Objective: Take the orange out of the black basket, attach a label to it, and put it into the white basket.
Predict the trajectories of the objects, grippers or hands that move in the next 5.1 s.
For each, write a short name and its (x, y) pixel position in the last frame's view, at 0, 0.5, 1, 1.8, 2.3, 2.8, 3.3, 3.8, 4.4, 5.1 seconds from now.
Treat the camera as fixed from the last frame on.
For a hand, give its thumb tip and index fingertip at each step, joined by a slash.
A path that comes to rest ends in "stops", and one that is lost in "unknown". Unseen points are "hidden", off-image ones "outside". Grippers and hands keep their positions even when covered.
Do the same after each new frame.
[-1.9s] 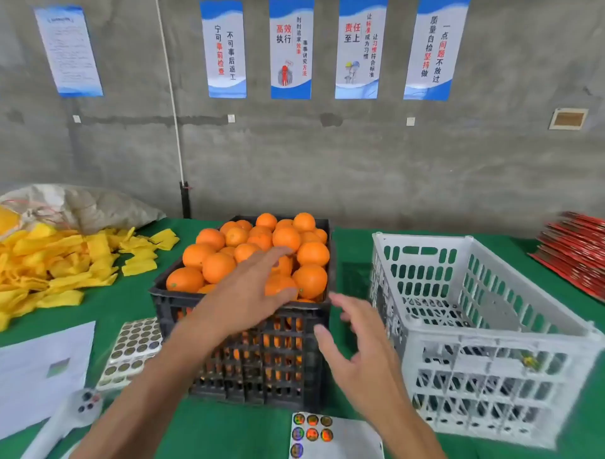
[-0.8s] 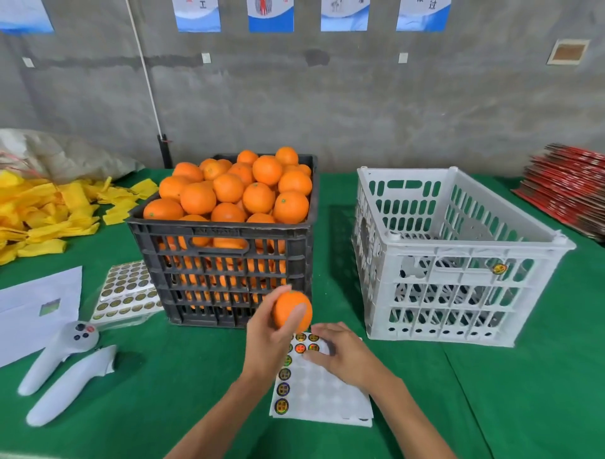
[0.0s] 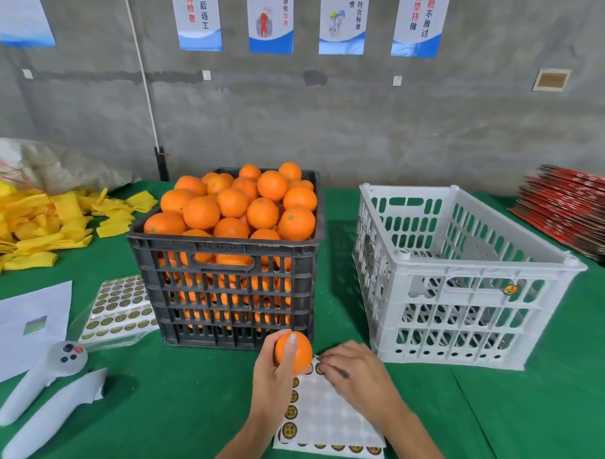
orange: (293, 352) (291, 351) (292, 352) (298, 352) (362, 264) (384, 257) (405, 250) hidden hidden hidden
orange: (297, 223) (297, 223) (297, 223) (297, 223) (297, 223) (304, 199) (316, 236) (304, 335) (304, 347) (303, 346)
round gold label: hidden hidden hidden hidden hidden hidden (323, 362) (323, 362) (328, 353) (335, 341)
left hand: (293, 336)/(291, 328) (289, 337)/(291, 330) (290, 338)/(292, 329) (300, 338)/(299, 327) (365, 233)/(369, 239) (322, 215)/(302, 205) (330, 245)/(312, 215) (311, 339)/(299, 315) (308, 346)/(299, 329) (306, 344)/(299, 327)
right hand: (323, 368)/(319, 364) (320, 374)/(318, 376) (310, 362)/(312, 346) (326, 326)/(323, 334) (365, 283)/(373, 236) (391, 226)/(402, 206) (319, 328)/(317, 314) (315, 360)/(313, 341) (321, 360)/(318, 346) (335, 338)/(333, 341)

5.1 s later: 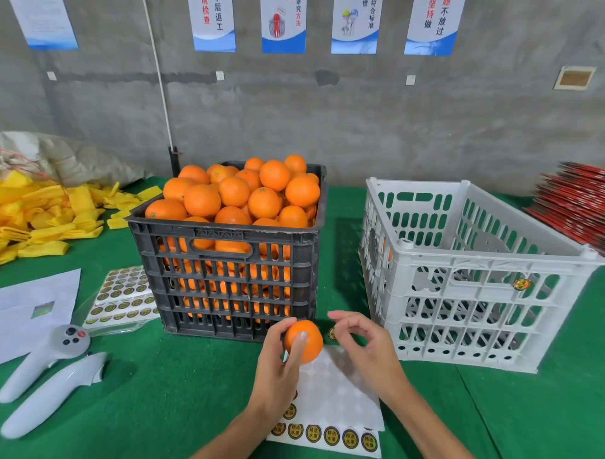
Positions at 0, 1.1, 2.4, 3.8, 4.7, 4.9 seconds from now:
orange: (303, 341) (399, 234) (399, 234) (399, 234) hidden hidden
orange: (302, 191) (302, 191) (294, 186) (318, 188) (322, 187) (323, 194)
white sheet of round labels: (331, 393) (331, 393) (331, 336) (356, 125) (356, 144) (358, 144)
left hand: (304, 335)/(298, 318) (290, 183)/(301, 161) (310, 192)/(299, 168) (342, 205)/(349, 204) (330, 186)/(340, 162) (334, 189)/(345, 178)
right hand: (334, 331)/(332, 333) (415, 208)/(422, 188) (318, 318)/(333, 329) (354, 208)/(344, 205) (346, 205)/(345, 212) (344, 204)/(342, 209)

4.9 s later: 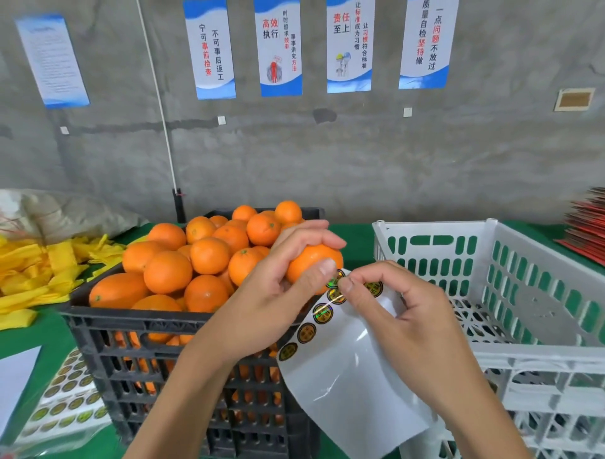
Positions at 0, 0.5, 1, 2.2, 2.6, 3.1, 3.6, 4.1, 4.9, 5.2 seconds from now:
orange: (315, 267) (330, 240) hidden hidden hidden hidden hidden hidden hidden hidden
orange: (248, 267) (248, 267) hidden (349, 249) (343, 244) (343, 242) (356, 259) (360, 258) hidden hidden
orange: hidden hidden hidden hidden hidden hidden (302, 238) (302, 238) (302, 238) (285, 246)
white sheet of round labels: (354, 369) (362, 370) (361, 364) (383, 340) (377, 348) (374, 352) (373, 377) (369, 379) (363, 340) (302, 301)
round gold label: hidden hidden hidden (401, 274) (390, 278) (383, 282) (367, 261) (370, 260) hidden hidden
left hand: (330, 263)/(344, 244) (351, 232)/(347, 211) (327, 216)/(332, 208) (378, 269)/(360, 229) (367, 272)/(350, 222) (365, 273)/(349, 217) (375, 293)/(365, 230) (367, 293)/(371, 229) (345, 270)/(346, 248) (271, 277)/(272, 249)
right hand: (346, 286)/(343, 293) (357, 287)/(363, 282) (362, 290)/(364, 289) (384, 279)/(405, 272) (383, 282)/(396, 279) (382, 282)/(390, 285) (376, 263)/(376, 259) (354, 282)/(365, 235) (384, 261)/(380, 241) (294, 256)/(298, 227)

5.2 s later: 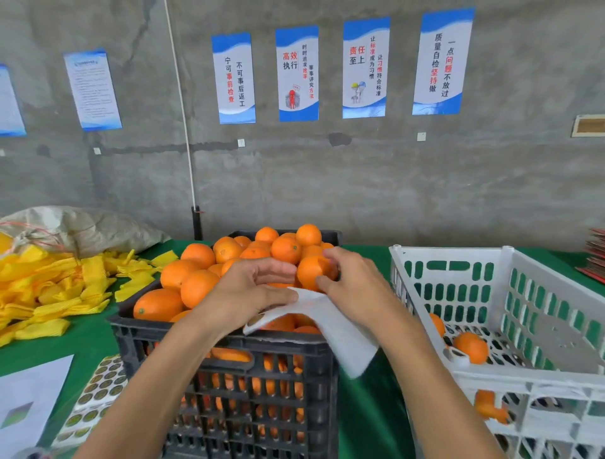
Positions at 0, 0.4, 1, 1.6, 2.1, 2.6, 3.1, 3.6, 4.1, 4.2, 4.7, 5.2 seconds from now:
orange: (315, 271) (309, 256) (409, 269) (482, 272) (472, 274) (450, 277) (429, 271) (461, 275) hidden hidden hidden hidden
white sheet of round labels: (326, 322) (317, 310) (370, 358) (377, 371) (372, 374) (370, 376) (374, 368) (381, 381) (377, 365) (376, 361) (391, 360) (402, 379)
round gold label: hidden hidden hidden (418, 307) (417, 311) (406, 315) (384, 308) (399, 320) (385, 293) (396, 292) (404, 284) (377, 273)
left hand: (297, 298)/(298, 272) (281, 300)/(284, 270) (352, 290)/(355, 249) (390, 292)/(399, 275) (398, 311)/(402, 288) (385, 282)/(388, 288) (373, 261)/(376, 272) (384, 274)/(390, 266) (370, 269)/(377, 267) (372, 269)/(380, 265) (398, 295)/(401, 279) (366, 268)/(374, 270)
right hand: (318, 279)/(321, 251) (298, 268)/(315, 252) (407, 244)/(394, 258) (463, 267)/(460, 247) (463, 273)/(457, 247) (448, 276)/(443, 252) (398, 289)/(425, 246) (422, 288)/(458, 251) (394, 305)/(383, 300) (396, 309)/(390, 306) (424, 288)/(398, 297) (429, 321)/(441, 342)

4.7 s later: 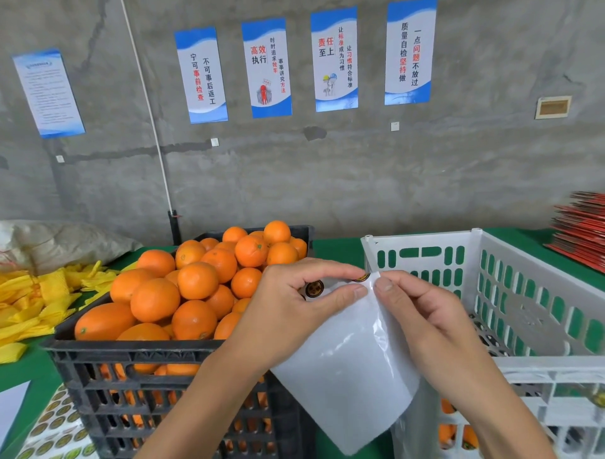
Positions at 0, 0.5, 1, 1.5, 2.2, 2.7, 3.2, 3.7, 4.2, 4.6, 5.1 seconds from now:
orange: (251, 250) (251, 250) (253, 250) (254, 251) (373, 252) hidden hidden hidden hidden hidden hidden
white sheet of round labels: (348, 360) (357, 380) (368, 383) (367, 385) (381, 355) (388, 342) (388, 324) (391, 340) (375, 340) (378, 331) (377, 332)
round gold label: (360, 276) (333, 267) (272, 249) hidden hidden hidden hidden hidden hidden hidden hidden
left hand: (355, 288)/(357, 272) (322, 262)/(331, 264) (270, 243)/(269, 250) (255, 232)/(244, 247) (386, 258)/(368, 251) (392, 237)/(393, 250) (371, 282)/(376, 260) (374, 283)/(379, 265) (347, 253)/(354, 258) (216, 231)/(220, 237) (224, 248)/(217, 249)
right hand: (378, 280)/(353, 291) (384, 315)/(398, 335) (375, 314)/(399, 335) (372, 313)/(390, 335) (417, 277)/(414, 300) (438, 273)/(428, 291) (406, 265)/(408, 274) (391, 287)/(391, 278) (384, 291)/(387, 281) (378, 289)/(380, 270) (372, 290)/(378, 274)

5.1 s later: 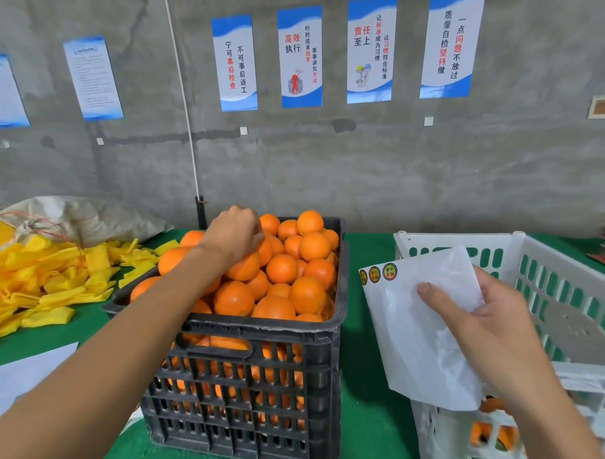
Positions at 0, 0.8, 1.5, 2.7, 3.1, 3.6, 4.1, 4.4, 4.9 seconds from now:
orange: (242, 263) (348, 225) hidden hidden hidden hidden hidden hidden hidden
orange: hidden hidden (274, 277) (274, 277) (274, 277) (274, 277) (279, 279) (280, 273) (448, 251)
white sheet of round labels: (423, 325) (437, 312) (442, 309) (412, 332) (398, 329) (396, 329) (384, 330) (364, 280) (445, 247)
round gold label: hidden hidden hidden (395, 248) (271, 235) hidden hidden hidden hidden
left hand: (263, 233)/(255, 234) (359, 232)/(346, 204) (437, 251)/(446, 249) (379, 246)/(385, 248) (267, 233)/(269, 237) (273, 253)/(272, 255) (285, 269)/(278, 274) (289, 288)/(284, 251) (416, 254)/(431, 236)
right hand: (418, 284)/(429, 268) (448, 275)/(445, 271) (480, 276)/(465, 279) (436, 282)/(434, 286) (423, 279)/(426, 290) (420, 280)/(427, 299) (396, 275)/(403, 295) (364, 279)/(355, 289) (435, 268)/(425, 234)

